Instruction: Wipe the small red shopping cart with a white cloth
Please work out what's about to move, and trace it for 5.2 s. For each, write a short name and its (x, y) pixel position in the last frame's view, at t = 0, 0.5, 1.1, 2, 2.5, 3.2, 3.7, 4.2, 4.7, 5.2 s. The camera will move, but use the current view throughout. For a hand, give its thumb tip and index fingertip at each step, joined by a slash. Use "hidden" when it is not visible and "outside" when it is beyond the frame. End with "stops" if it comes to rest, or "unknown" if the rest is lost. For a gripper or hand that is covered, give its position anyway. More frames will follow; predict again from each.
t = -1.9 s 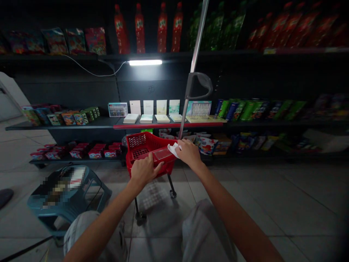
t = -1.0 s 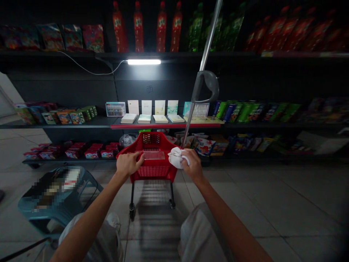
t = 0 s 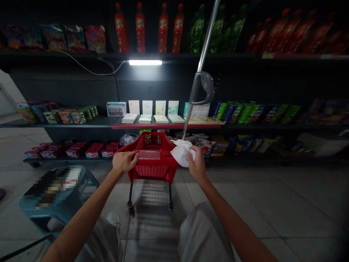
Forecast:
small red shopping cart: (151, 159) (149, 159) (144, 159) (146, 159) (147, 159) (152, 160) (149, 158) (149, 159) (147, 158) (148, 156)
white cloth: (182, 152) (179, 129) (166, 147) (148, 151) (148, 148) (138, 148) (159, 153) (156, 153) (157, 156) (157, 158)
left hand: (138, 155)/(134, 160) (129, 154)/(124, 160) (121, 152)/(116, 159) (125, 153)/(122, 159) (129, 153)/(125, 160) (130, 153)/(126, 160) (127, 153)/(124, 158) (125, 151)/(125, 154) (121, 149)/(119, 154) (131, 152)/(133, 147)
right hand: (191, 153)/(190, 149) (178, 135)/(184, 125) (168, 152)/(168, 147) (153, 155)/(148, 155) (158, 155)/(151, 153) (143, 150)/(141, 152) (167, 157)/(164, 156) (161, 159)/(154, 156) (164, 166)/(157, 164) (160, 167)/(155, 162)

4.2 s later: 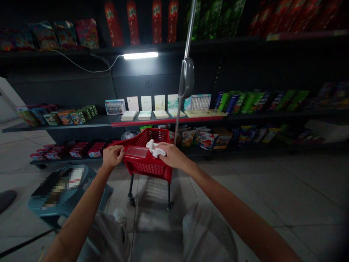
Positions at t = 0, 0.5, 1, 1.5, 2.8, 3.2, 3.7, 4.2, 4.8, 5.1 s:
small red shopping cart: (148, 155) (147, 155) (147, 152) (148, 153) (156, 155) (155, 154) (157, 153) (158, 150) stops
white cloth: (155, 149) (156, 153) (156, 154) (150, 156) (144, 153) (143, 150) (138, 125) (138, 141) (137, 127) (139, 142)
left hand: (124, 149)/(124, 152) (120, 147)/(119, 152) (130, 150)/(132, 145) (136, 152)/(139, 151) (137, 154)/(138, 152) (141, 157)/(136, 163) (135, 149)/(132, 155) (135, 146)/(133, 153) (134, 143)/(131, 150) (133, 141)/(130, 148)
right hand: (160, 155)/(153, 152) (163, 162)/(156, 160) (159, 163)/(154, 159) (154, 168)/(151, 161) (155, 157)/(151, 151) (151, 152)/(149, 147) (141, 129)/(141, 116) (141, 145)/(141, 138) (137, 129)/(138, 122) (142, 148)/(140, 141)

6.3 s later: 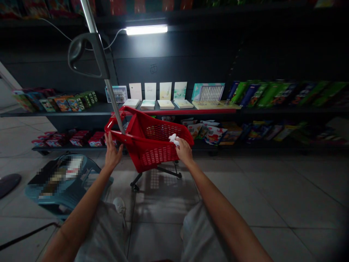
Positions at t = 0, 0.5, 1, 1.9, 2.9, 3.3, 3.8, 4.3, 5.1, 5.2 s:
white cloth: (174, 140) (171, 139) (171, 139) (153, 139) (177, 140) (154, 140) (188, 137) (161, 138) (167, 136) (169, 135)
left hand: (123, 145)/(111, 133) (132, 149)/(127, 145) (133, 152)/(127, 147) (137, 154)/(130, 148) (135, 160)/(133, 156) (137, 154)/(133, 148) (136, 151)/(133, 145) stops
right hand: (178, 146)/(174, 140) (175, 147)/(172, 139) (174, 147)/(174, 140) (158, 147)/(155, 138) (180, 147)/(178, 139) (161, 150)/(157, 140) (190, 145)/(192, 137) (162, 144)/(164, 137) (171, 144)/(170, 134) (174, 143)/(173, 134)

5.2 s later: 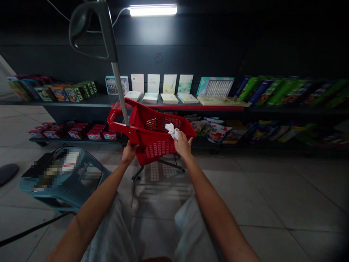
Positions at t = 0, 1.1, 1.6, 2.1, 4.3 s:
white cloth: (172, 131) (181, 144) (145, 149) (185, 142) (179, 143)
right hand: (177, 139)/(177, 130) (178, 143)/(182, 141) (142, 155)/(141, 148) (171, 137)/(175, 134) (178, 143)/(179, 142)

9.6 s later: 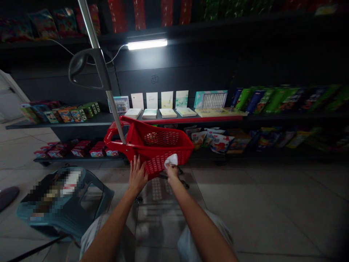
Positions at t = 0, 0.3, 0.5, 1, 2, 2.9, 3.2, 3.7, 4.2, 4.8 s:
small red shopping cart: (152, 148) (153, 149) (153, 149) (153, 147) (149, 151) (139, 157) (137, 159) (138, 160) (146, 162) (157, 158)
white cloth: (171, 161) (155, 161) (163, 150) (155, 147) (174, 152) (154, 169) (152, 174) (154, 186) (154, 192) (152, 186)
left hand: (145, 172)/(147, 162) (145, 172)/(146, 162) (145, 173)/(146, 161) (150, 172)/(147, 157) (142, 167)/(133, 156) (141, 166)/(125, 164) (145, 170)/(127, 167) (137, 172)/(122, 166) (135, 169)/(126, 161) (145, 174)/(145, 160)
right hand: (166, 161)/(168, 162) (151, 166)/(153, 162) (163, 156)/(165, 152) (158, 151)/(156, 146) (178, 157)/(178, 153) (155, 173)/(155, 171) (151, 177)/(152, 176) (155, 188)/(156, 187) (156, 196)/(158, 196) (154, 190)/(153, 188)

